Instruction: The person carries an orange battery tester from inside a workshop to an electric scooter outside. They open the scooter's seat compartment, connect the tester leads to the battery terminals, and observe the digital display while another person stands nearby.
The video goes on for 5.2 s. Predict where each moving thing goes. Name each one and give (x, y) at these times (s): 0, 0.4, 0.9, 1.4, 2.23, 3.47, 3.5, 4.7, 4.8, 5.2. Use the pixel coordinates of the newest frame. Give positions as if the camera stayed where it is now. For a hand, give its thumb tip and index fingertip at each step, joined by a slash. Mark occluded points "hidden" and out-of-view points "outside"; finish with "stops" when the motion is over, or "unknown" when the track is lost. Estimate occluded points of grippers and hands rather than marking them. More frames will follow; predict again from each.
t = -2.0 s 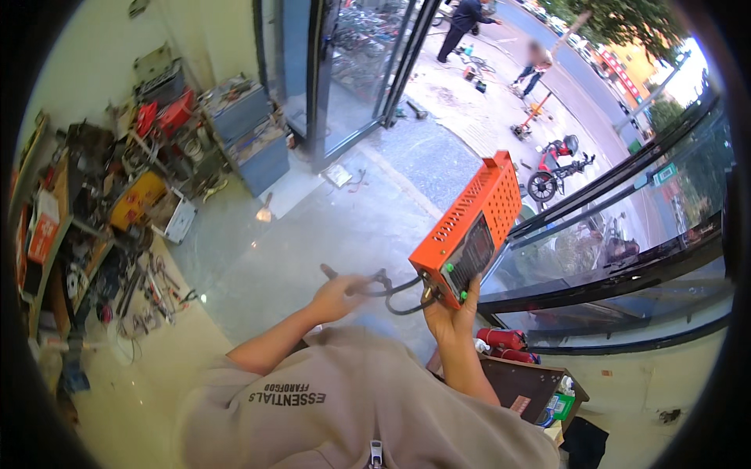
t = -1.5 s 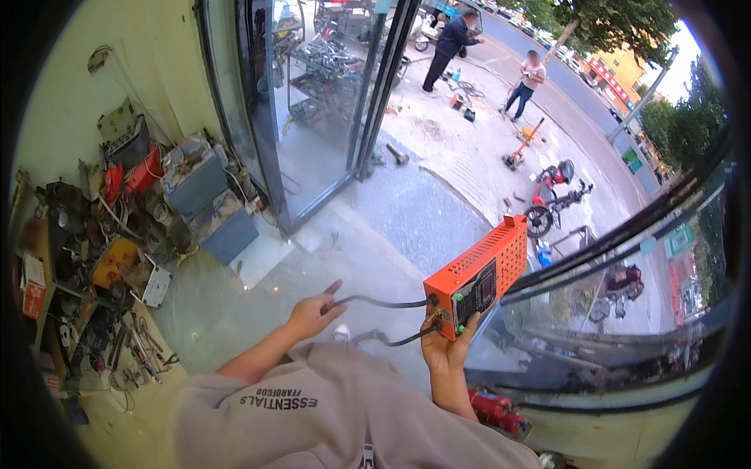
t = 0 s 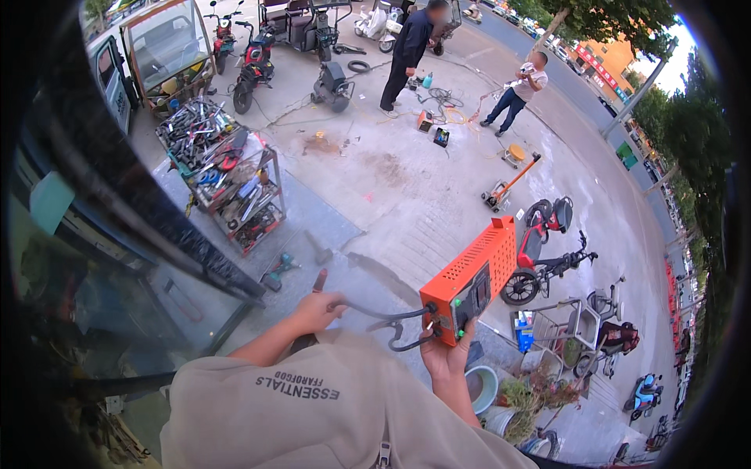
orange battery tester: (472, 281) (486, 202) (493, 162) (490, 130) (482, 122) (480, 102) (480, 102) (480, 109) (482, 107) (492, 110)
tester lead clamp: (318, 288) (372, 213) (401, 173) (425, 160) (438, 130) (465, 107) (465, 107) (466, 111) (459, 118) (478, 111)
tester lead clamp: (383, 325) (423, 239) (445, 183) (463, 157) (461, 134) hidden hidden hidden hidden hidden
left hand: (339, 308)/(344, 305) (394, 229)/(392, 230) (419, 189)/(417, 187) (440, 170)/(439, 169) (443, 139)/(442, 136) (455, 115)/(452, 115) (456, 115)/(452, 115) (456, 114)/(455, 115) (459, 117)/(457, 118) (466, 117)/(464, 118)
right hand: (477, 317)/(443, 303) (497, 235)/(469, 229) (501, 177)/(482, 174) (499, 149)/(485, 147) (490, 131)/(479, 129) (486, 105)/(479, 107) (486, 105)/(479, 107) (487, 111)/(480, 113) (488, 109)/(482, 111) (497, 112)/(492, 113)

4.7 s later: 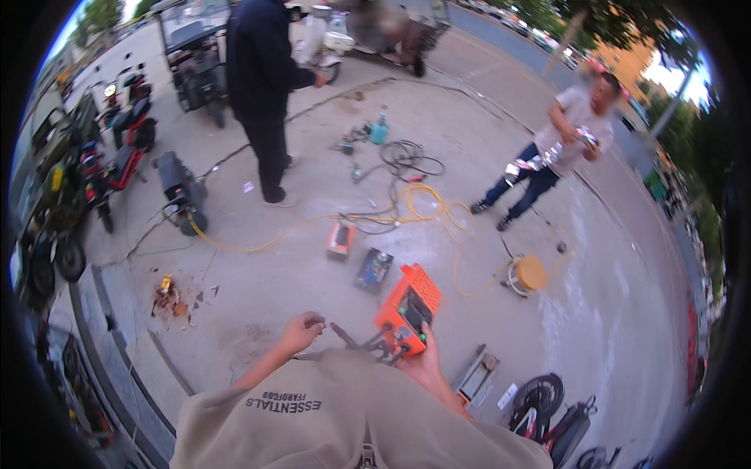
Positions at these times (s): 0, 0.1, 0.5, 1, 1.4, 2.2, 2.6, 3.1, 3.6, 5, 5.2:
orange battery tester: (408, 310) (416, 306) (459, 299) (484, 264) (490, 215) (484, 144) (483, 111) (482, 76) (484, 69) (460, 51) (446, 37)
tester lead clamp: (344, 335) (338, 329) (395, 321) (432, 271) (448, 224) (463, 153) (468, 117) (477, 84) (478, 73) (456, 57) (441, 42)
left hand: (323, 326)/(324, 324) (335, 330)/(336, 328) (367, 320)/(365, 316) (351, 293)/(343, 291) (404, 231)/(399, 229) (397, 209)/(389, 215) (420, 144)/(416, 147) (425, 141)/(424, 145) (430, 112)/(429, 115) (421, 68)/(419, 71) (417, 63)/(415, 65)
right hand: (427, 324)/(403, 323) (433, 320)/(411, 319) (470, 314)/(452, 313) (498, 272)/(480, 274) (504, 223)/(493, 228) (498, 144)/(487, 151) (494, 111)/(486, 117) (493, 80)/(488, 84) (490, 70)/(486, 73) (466, 49)/(461, 53) (452, 36)/(448, 40)

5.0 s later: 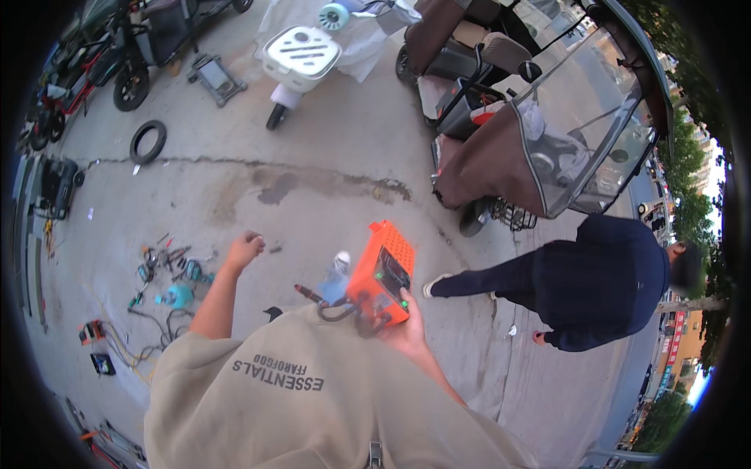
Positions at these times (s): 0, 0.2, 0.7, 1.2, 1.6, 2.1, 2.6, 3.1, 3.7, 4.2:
orange battery tester: (383, 272) (399, 200) (428, 104) (452, 77) (474, 71) (486, 84) (483, 74) stops
tester lead clamp: (310, 294) (343, 197) (388, 85) (421, 58) (439, 44) (456, 50) (453, 61) (452, 65) (472, 56) (478, 55)
left hand: (260, 237)/(262, 239) (281, 213)/(279, 217) (294, 135)/(292, 140) (409, 52)/(414, 55) (454, 51)/(454, 60) (459, 50)/(463, 58) (451, 59)/(450, 62) (452, 63)/(446, 64) (471, 51)/(464, 52) (471, 46)/(471, 49)
right hand: (414, 283)/(384, 284) (431, 193)/(404, 198) (449, 86)/(431, 92) (466, 57)/(452, 58) (487, 55)/(474, 53) (495, 68)/(482, 69) (491, 60)/(480, 63) (492, 57)/(481, 62) (490, 62)/(478, 65) (490, 63)/(479, 65)

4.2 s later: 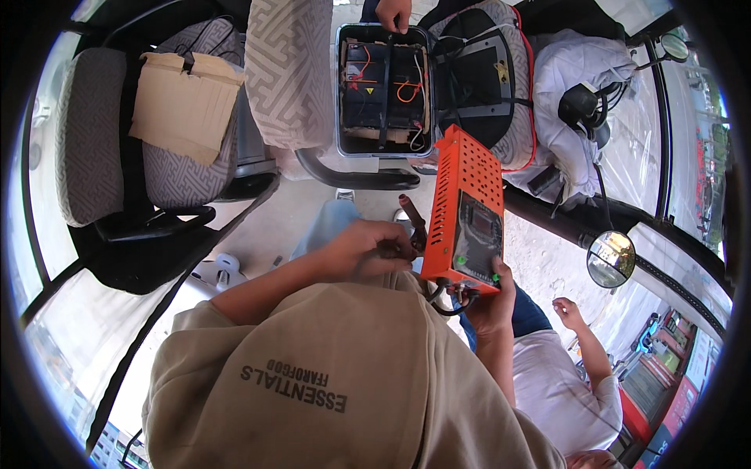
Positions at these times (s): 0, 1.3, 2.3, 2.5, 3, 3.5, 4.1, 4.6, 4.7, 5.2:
orange battery tester: (466, 211) (465, 203) (482, 87) (458, 61) (433, 39) (426, 18) stops
tester lead clamp: (413, 223) (384, 177) (384, 126) (377, 137) (376, 150) (375, 144) (370, 145) (348, 103) (344, 105) (346, 116)
tester lead clamp: hidden hidden (453, 155) (435, 120) (432, 87) (420, 81) (423, 88) (427, 111) (425, 106) (422, 111)
left hand: (406, 265)/(408, 254) (377, 217)/(382, 201) (381, 137)/(377, 131) (376, 106)/(376, 110) (366, 118)/(367, 121) (360, 107)/(366, 113) (364, 113)/(367, 119) (347, 99)/(351, 109) (346, 100)/(348, 111) (354, 109)/(354, 122)
right hand: (501, 254)/(472, 250) (498, 243)/(476, 241) (520, 111)/(496, 118) (489, 71)/(469, 79) (453, 43)/(438, 48) (415, 82)/(415, 78) (421, 87)/(418, 86) (421, 110)/(420, 107) (421, 105)/(418, 102) (412, 109)/(413, 112)

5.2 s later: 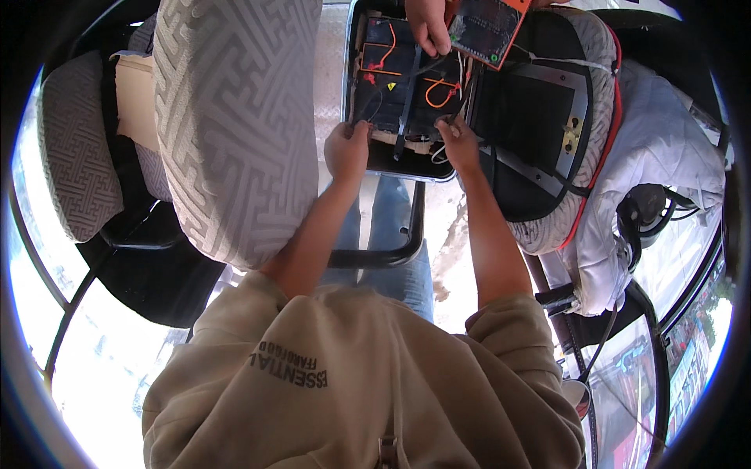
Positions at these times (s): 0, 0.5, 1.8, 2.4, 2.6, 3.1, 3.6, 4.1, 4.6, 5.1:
tester lead clamp: (351, 129) (358, 131) (396, 157) (380, 152) (379, 149) (384, 148) (378, 146) (381, 147) (384, 152) (391, 157)
tester lead clamp: (452, 127) (450, 131) (429, 167) (434, 171) (433, 171) (434, 169) (435, 172) (445, 182) (448, 185) (440, 170)
left hand: (361, 123)/(361, 135) (370, 125)/(367, 133) (439, 174)/(429, 159) (435, 171)/(410, 159) (437, 173)/(408, 151) (439, 169)/(415, 155) (434, 167)/(415, 145) (441, 183)/(413, 146) (445, 185)/(418, 149) (445, 174)/(427, 152)
right hand: (440, 123)/(440, 124) (438, 129)/(438, 124) (410, 150)/(401, 146) (371, 135)/(364, 132) (379, 135)/(372, 128) (409, 133)/(405, 122) (371, 141)/(367, 132) (375, 135)/(368, 129) (372, 150)/(364, 143) (435, 145)/(419, 138)

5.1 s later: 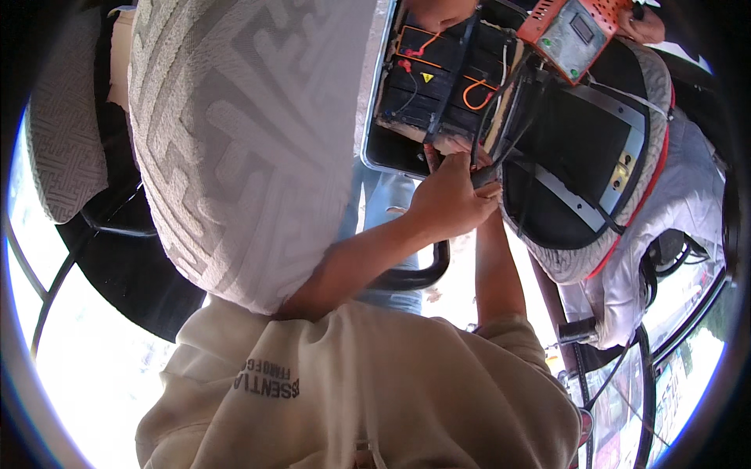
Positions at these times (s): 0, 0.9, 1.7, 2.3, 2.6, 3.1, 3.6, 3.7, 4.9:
tester lead clamp: (433, 161) (444, 153) (476, 190) (480, 192) (478, 190) (473, 178) (441, 156) (443, 157) (409, 125)
tester lead clamp: (487, 185) (488, 179) (499, 157) (477, 151) (492, 149) stops
left hand: (493, 191)/(474, 162) (446, 164)/(433, 156) (479, 201)/(471, 196) (477, 203)/(465, 198) (477, 204)/(466, 199) (471, 186)/(460, 183) (452, 167)/(443, 165) (454, 169)/(445, 166) (413, 134)/(412, 128)
right hand: (473, 152)/(455, 140) (498, 182)/(504, 184) (499, 158)/(500, 156) (481, 152)/(485, 153) (490, 153)/(492, 153) (497, 139)/(498, 143) (501, 142)/(499, 141) (501, 142)/(500, 142) (496, 145)/(495, 149)

